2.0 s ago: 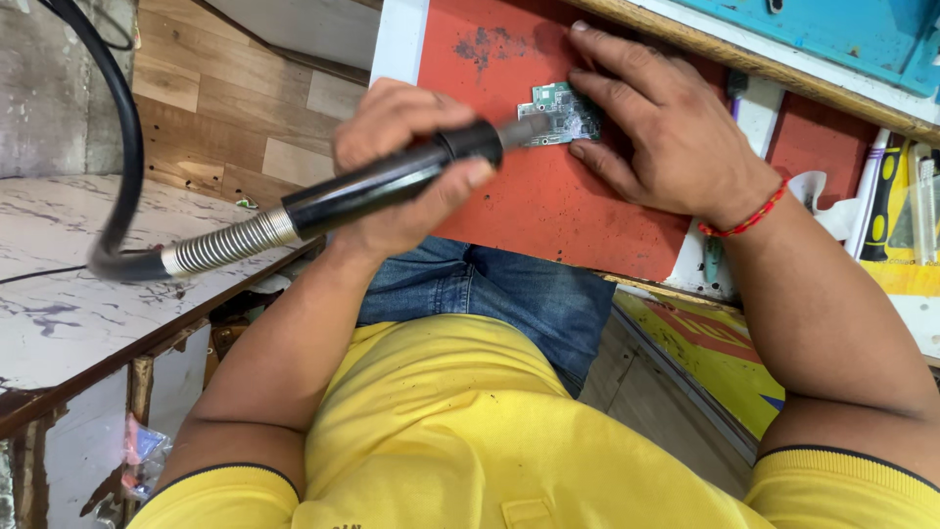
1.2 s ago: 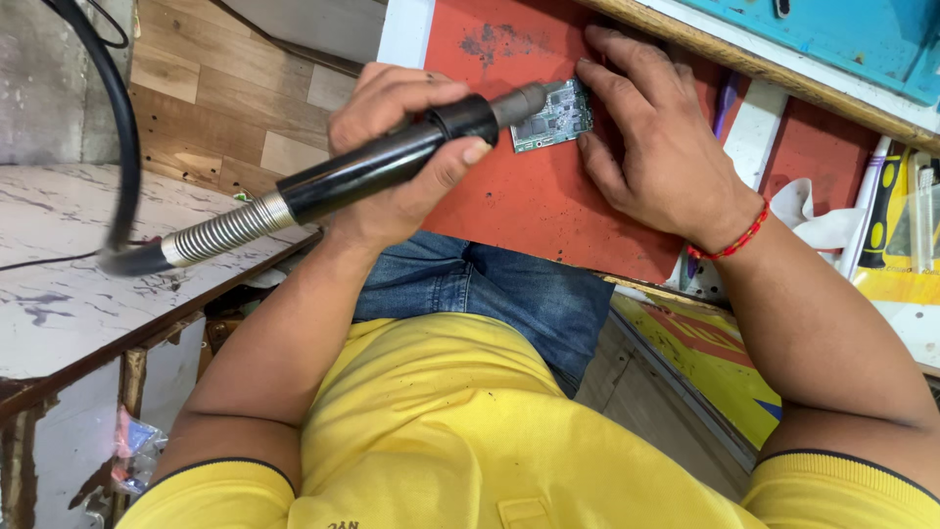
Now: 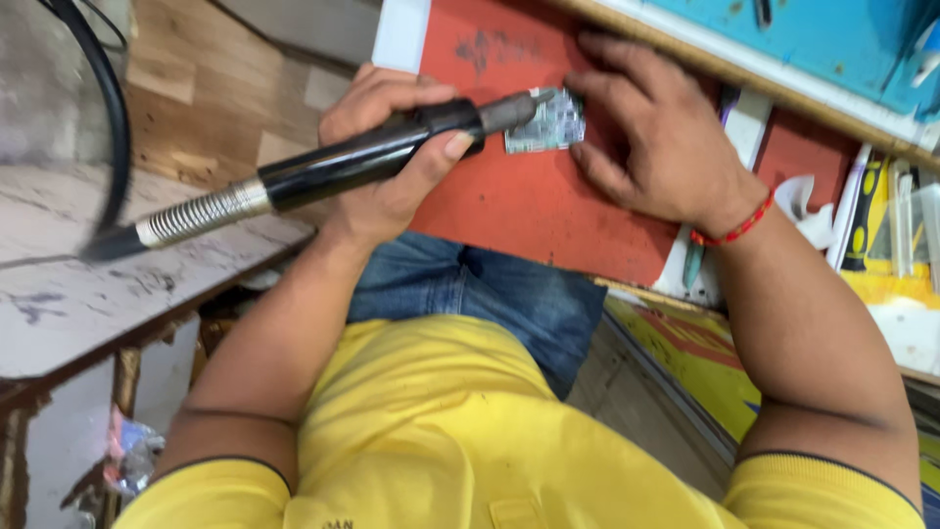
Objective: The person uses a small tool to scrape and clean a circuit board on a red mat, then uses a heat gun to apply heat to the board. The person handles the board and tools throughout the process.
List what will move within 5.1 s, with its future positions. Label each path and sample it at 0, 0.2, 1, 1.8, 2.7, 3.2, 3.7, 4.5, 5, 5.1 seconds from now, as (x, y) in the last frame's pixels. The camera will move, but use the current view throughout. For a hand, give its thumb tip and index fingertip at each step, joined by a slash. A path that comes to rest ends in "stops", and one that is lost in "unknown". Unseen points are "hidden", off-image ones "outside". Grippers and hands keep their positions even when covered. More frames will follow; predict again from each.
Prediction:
black hot air gun with hose: (355, 160) (364, 183) (378, 171) (388, 200) (382, 190) (382, 199) (374, 207) (367, 179) (374, 187) (385, 199)
small green circuit board: (545, 121) (539, 124) (542, 134) (540, 126) (540, 126) (540, 124) (551, 125) (542, 143) (530, 128) (533, 128)
left hand: (471, 155)/(452, 108) (475, 168)/(453, 121) (477, 154)/(456, 117) (491, 193)/(470, 144) (492, 191)/(472, 134) (488, 205)/(468, 148) (478, 207)/(462, 157) (476, 171)/(453, 118) (483, 192)/(465, 136) (489, 203)/(469, 149)
right hand: (580, 148)/(575, 81) (580, 155)/(569, 88) (578, 161)/(568, 93) (579, 163)/(568, 91) (576, 160)/(567, 90) (565, 162)/(561, 91) (575, 158)/(568, 87) (579, 170)/(558, 103) (572, 161)/(562, 90) (573, 158)/(561, 88)

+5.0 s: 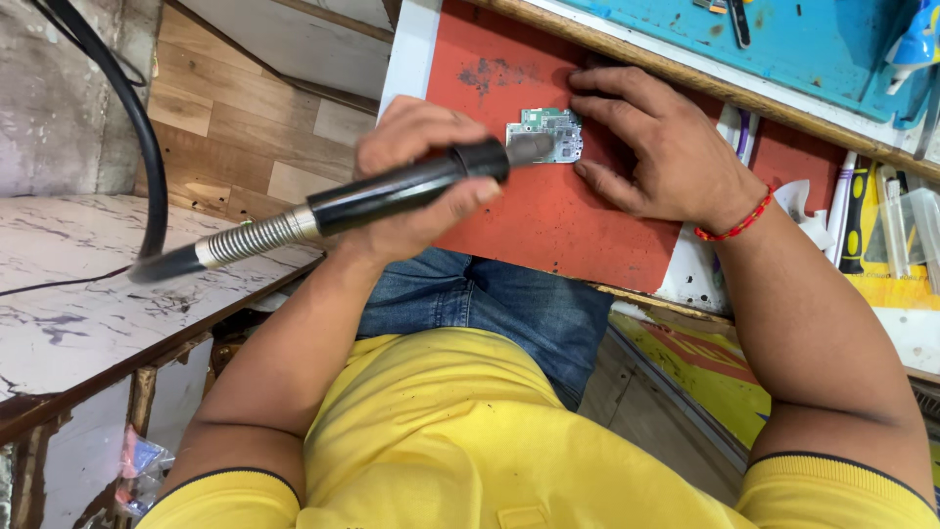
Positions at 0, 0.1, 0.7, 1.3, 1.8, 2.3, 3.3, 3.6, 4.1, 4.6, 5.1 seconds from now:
black hot air gun with hose: (394, 190) (403, 202) (397, 197) (390, 190) (383, 179) (394, 195) (401, 202) (383, 186) (376, 189) (374, 206) (390, 204)
small green circuit board: (545, 137) (547, 137) (543, 140) (549, 141) (550, 136) (549, 135) (547, 135) (552, 139) (566, 139) (575, 134) (581, 145)
left hand: (500, 196)/(483, 142) (504, 207)/(486, 156) (506, 201)/(486, 145) (489, 184)/(465, 130) (493, 180)/(471, 132) (501, 204)/(482, 151) (505, 212)/(485, 150) (481, 171)/(460, 124) (473, 179)/(459, 146) (476, 177)/(450, 139) (495, 201)/(476, 152)
right hand: (585, 169)/(576, 101) (586, 167)/(576, 99) (585, 169)/(574, 103) (584, 164)/(577, 98) (583, 166)/(581, 102) (584, 166)/(581, 100) (584, 168)/(581, 102) (584, 167)/(583, 106) (598, 165)/(595, 97) (577, 168)/(614, 117) (615, 187)/(587, 91)

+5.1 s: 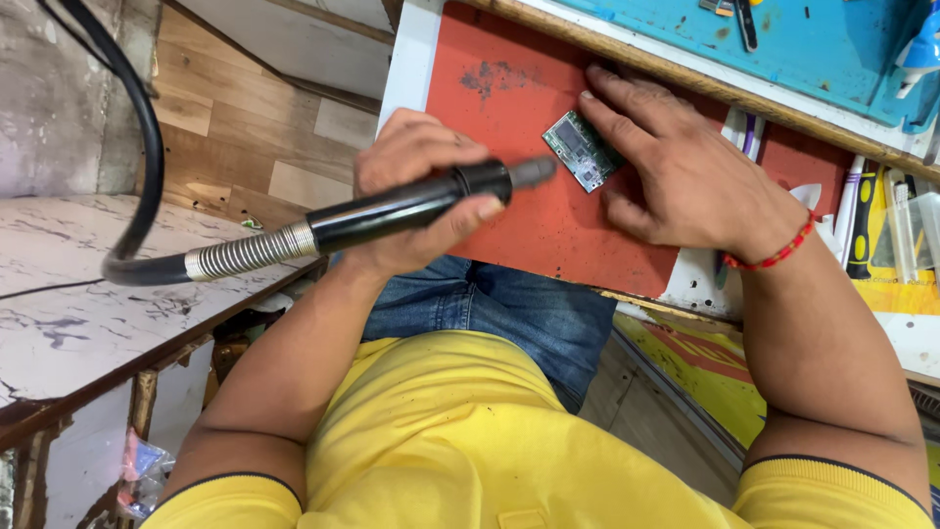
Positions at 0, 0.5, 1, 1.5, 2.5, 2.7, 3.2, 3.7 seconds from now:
black hot air gun with hose: (394, 210) (393, 196) (396, 190) (398, 197) (400, 205) (403, 208) (399, 208) (461, 230)
small green circuit board: (583, 150) (578, 147) (576, 142) (571, 144) (567, 145) (567, 143) (567, 144) (564, 121)
left hand: (498, 207)/(479, 158) (491, 184)/(467, 142) (497, 178)/(470, 124) (503, 191)/(482, 136) (504, 212)/(481, 152) (507, 217)/(491, 160) (506, 216)/(486, 156) (553, 237)/(530, 157)
right hand: (617, 191)/(589, 96) (607, 187)/(585, 107) (595, 186)/(587, 101) (597, 187)/(585, 108) (593, 187)/(586, 102) (593, 187)/(585, 104) (592, 186)/(582, 103) (536, 230)/(534, 143)

